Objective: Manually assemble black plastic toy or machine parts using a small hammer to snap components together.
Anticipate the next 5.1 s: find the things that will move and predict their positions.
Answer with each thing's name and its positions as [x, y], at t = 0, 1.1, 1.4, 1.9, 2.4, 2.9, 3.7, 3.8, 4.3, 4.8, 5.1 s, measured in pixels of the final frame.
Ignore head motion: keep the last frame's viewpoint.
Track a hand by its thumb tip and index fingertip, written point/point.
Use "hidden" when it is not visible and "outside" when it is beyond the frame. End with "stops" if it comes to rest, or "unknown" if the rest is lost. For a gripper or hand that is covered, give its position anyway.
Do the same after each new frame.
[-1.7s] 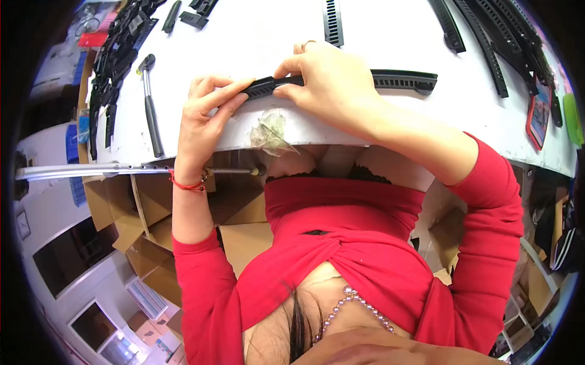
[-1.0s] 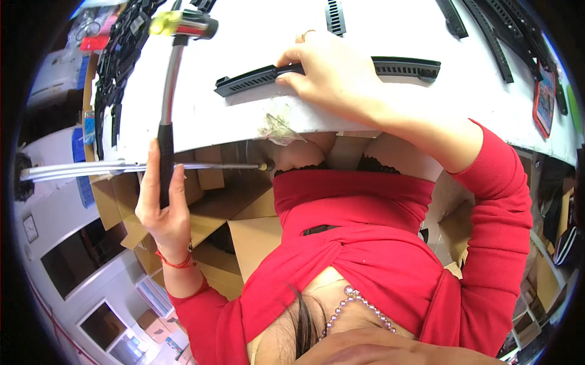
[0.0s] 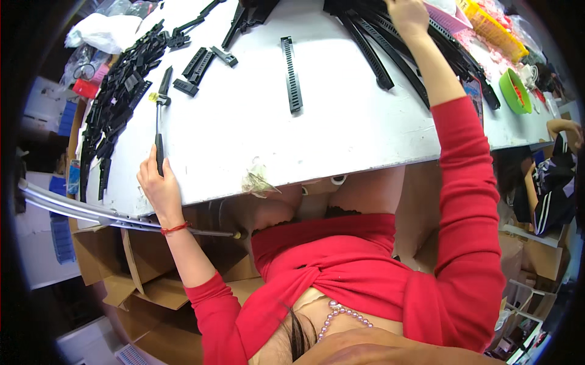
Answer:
small hammer with yellow tip: [159, 128] [159, 142] [159, 142] [159, 142] [159, 142] [159, 142] [200, 162] [228, 170] [177, 128] [165, 124] [161, 130]
long black slotted rail: [292, 75] [339, 136] [334, 135] [327, 133] [327, 133] [328, 129] [327, 129] [326, 130] [342, 131] [441, 32] hidden
short black slotted piece: [186, 88] [188, 90] [207, 112] [247, 143] [246, 140] [249, 137] [243, 137] [244, 139] [257, 137] hidden hidden
left hand: [165, 161]/[155, 144] [178, 94]/[186, 81] [203, 122]/[199, 117] [237, 146]/[247, 135] [241, 144]/[249, 130] [244, 141]/[255, 129] [194, 216]/[182, 187] [210, 216]/[209, 189] [178, 175]/[166, 150] [170, 159]/[161, 139] [167, 164]/[158, 145]
right hand: outside [342, 141]/[324, 127] [332, 139]/[325, 125] [317, 137]/[318, 124] [316, 136]/[317, 125] [276, 138]/[279, 127] [270, 140]/[274, 126] [270, 141]/[274, 126] [287, 140]/[285, 126] [394, 1]/outside [301, 13]/[293, 9]

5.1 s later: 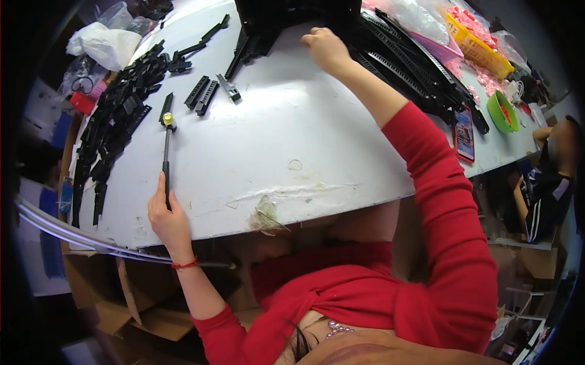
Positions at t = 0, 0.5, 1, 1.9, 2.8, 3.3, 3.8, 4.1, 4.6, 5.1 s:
small hammer with yellow tip: [166, 159] [169, 160] [170, 157] hidden [194, 166] [194, 166] [194, 166] [194, 166] [194, 166] [224, 217]
long black slotted rail: hidden hidden [306, 138] [339, 180] [331, 187] [332, 187] [333, 187] [331, 185] [333, 180] [338, 178]
short black slotted piece: [207, 98] [207, 98] [207, 98] [216, 125] [247, 185] [254, 192] [251, 199] [249, 190] stops
long black slotted rail: hidden hidden [308, 129] [321, 142] stops
left hand: [170, 194]/[162, 173] [176, 196]/[166, 177] [179, 191]/[168, 173] [209, 142]/[203, 120] [248, 190]/[246, 181] [250, 201]/[255, 184] [249, 205]/[251, 187] [244, 193]/[256, 178] [183, 175]/[167, 161] [202, 260]/[195, 233]
right hand: [308, 44]/[301, 40] [273, 51]/[261, 47] [293, 152]/[280, 130] [304, 194]/[277, 178] [298, 190]/[295, 178] [298, 194]/[297, 181] [299, 192]/[297, 179] [291, 191]/[292, 180] [276, 192]/[277, 181] [273, 191]/[275, 179]

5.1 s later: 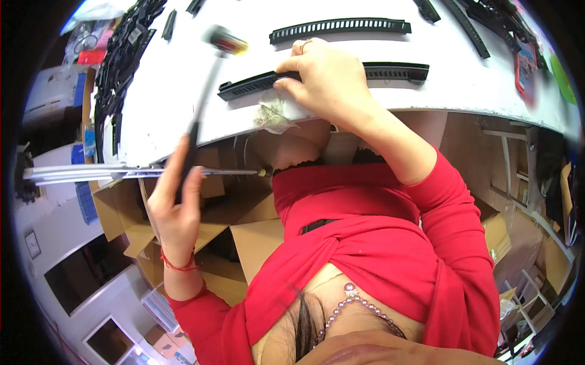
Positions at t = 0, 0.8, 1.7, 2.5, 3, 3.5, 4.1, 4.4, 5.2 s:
small hammer with yellow tip: [199, 113] [170, 73] [176, 63] [182, 65] [182, 65] [182, 65] [182, 65] [182, 65] [178, 73]
long black slotted rail: [364, 71] [429, 1] hidden hidden hidden hidden hidden hidden hidden
short black slotted piece: [250, 85] outside hidden hidden hidden hidden hidden hidden hidden
long black slotted rail: [340, 26] [340, 26] [338, 38] [349, 51] stops
short black slotted piece: outside outside outside outside [246, 80] [245, 81] [252, 76] [251, 71] [244, 73]
left hand: [192, 167]/[180, 137] [178, 107]/[167, 90] [181, 98]/[175, 82] [218, 4]/[206, 14] [248, 86]/[246, 76] [251, 84]/[244, 76] [257, 82]/[259, 63] [254, 76]/[259, 59] [177, 87]/[161, 84]
right hand: [280, 84]/[283, 70] outside [308, 52]/[311, 42] [298, 71]/[287, 54] [304, 65]/[299, 53] [302, 65]/[300, 54] [301, 64]/[298, 54] [300, 66]/[298, 55] [276, 71]/[280, 58]

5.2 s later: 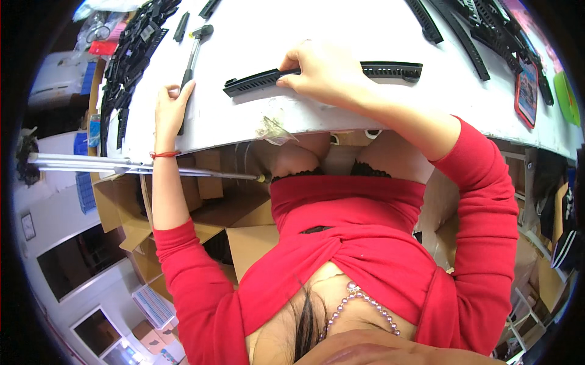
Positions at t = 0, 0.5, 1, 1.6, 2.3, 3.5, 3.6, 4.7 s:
small hammer with yellow tip: [188, 73] [228, 108] [175, 67] [191, 57] [191, 57] [211, 66] stops
long black slotted rail: [358, 69] [363, 72] [364, 69] outside hidden hidden hidden hidden
long black slotted rail: hidden hidden hidden hidden hidden [362, 53] [361, 56] [358, 81]
short black slotted piece: [210, 8] [210, 8] [210, 8] [210, 8] [210, 8] [210, 3] [207, 0] [258, 97]
left hand: [187, 87]/[171, 82] [213, 146]/[213, 114] [178, 98]/[168, 78] [198, 85]/[189, 67] [199, 88]/[192, 72] [215, 5]/[206, 5] [212, 5]/[202, 5] [260, 97]/[261, 83]

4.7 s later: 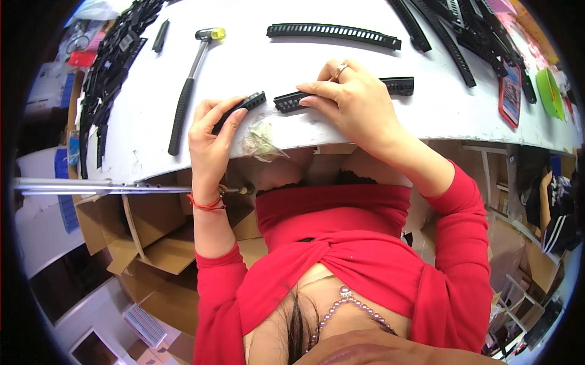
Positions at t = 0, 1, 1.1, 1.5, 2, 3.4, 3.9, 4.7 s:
small hammer with yellow tip: [190, 82] [190, 82] [190, 82] [190, 82] [190, 82] [197, 143] [168, 134] [166, 108]
short black slotted piece: [239, 111] [245, 128] [241, 126] [232, 115] [233, 109] [230, 100] [231, 96] [223, 94]
left hand: [242, 112]/[242, 97] [247, 134]/[248, 121] [245, 134]/[239, 114] [232, 123]/[235, 95] [239, 113]/[246, 91] [188, 187]/[175, 157] [177, 182]/[157, 153] [217, 109]/[215, 89]
right hand: [312, 99]/[306, 88] [299, 99]/[300, 89] [296, 100]/[297, 90] [297, 99]/[302, 89] [295, 100]/[298, 89] [262, 103]/[269, 91] [260, 102]/[270, 88] [260, 100]/[267, 85]

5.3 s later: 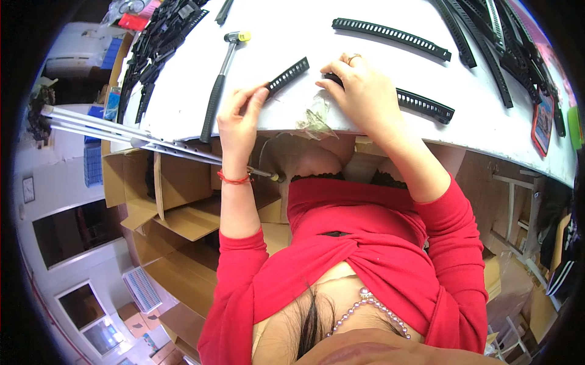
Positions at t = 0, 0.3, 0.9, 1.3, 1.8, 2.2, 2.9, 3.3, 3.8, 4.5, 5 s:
long black slotted rail: [393, 95] [392, 93] [393, 100] [394, 97] [393, 105] [394, 101] [397, 98] [383, 90] [385, 91] [379, 88] [376, 87]
short black slotted piece: [283, 79] [278, 70] [99, 185] hidden hidden hidden hidden hidden hidden hidden hidden
short black slotted piece: hidden hidden [138, 105] [138, 105] [146, 104] [228, 30] [233, 21] [284, 79] stops
left hand: [264, 93]/[263, 89] [246, 74]/[245, 63] [109, 187]/[101, 189] [163, 70]/[151, 65] [155, 86]/[144, 89] [220, 38]/[228, 16] [230, 43]/[224, 26] [252, 80]/[253, 66] [284, 90]/[281, 72] [275, 90]/[285, 75] [281, 88]/[295, 75]
right hand: [320, 80]/[328, 71] [321, 79]/[329, 69] [326, 85]/[329, 74] [330, 83]/[331, 71] [330, 96]/[328, 77] [330, 94]/[327, 74] [353, 97]/[347, 79] [335, 95]/[332, 75] [334, 94]/[334, 76] [322, 87]/[324, 75] [316, 86]/[320, 76]

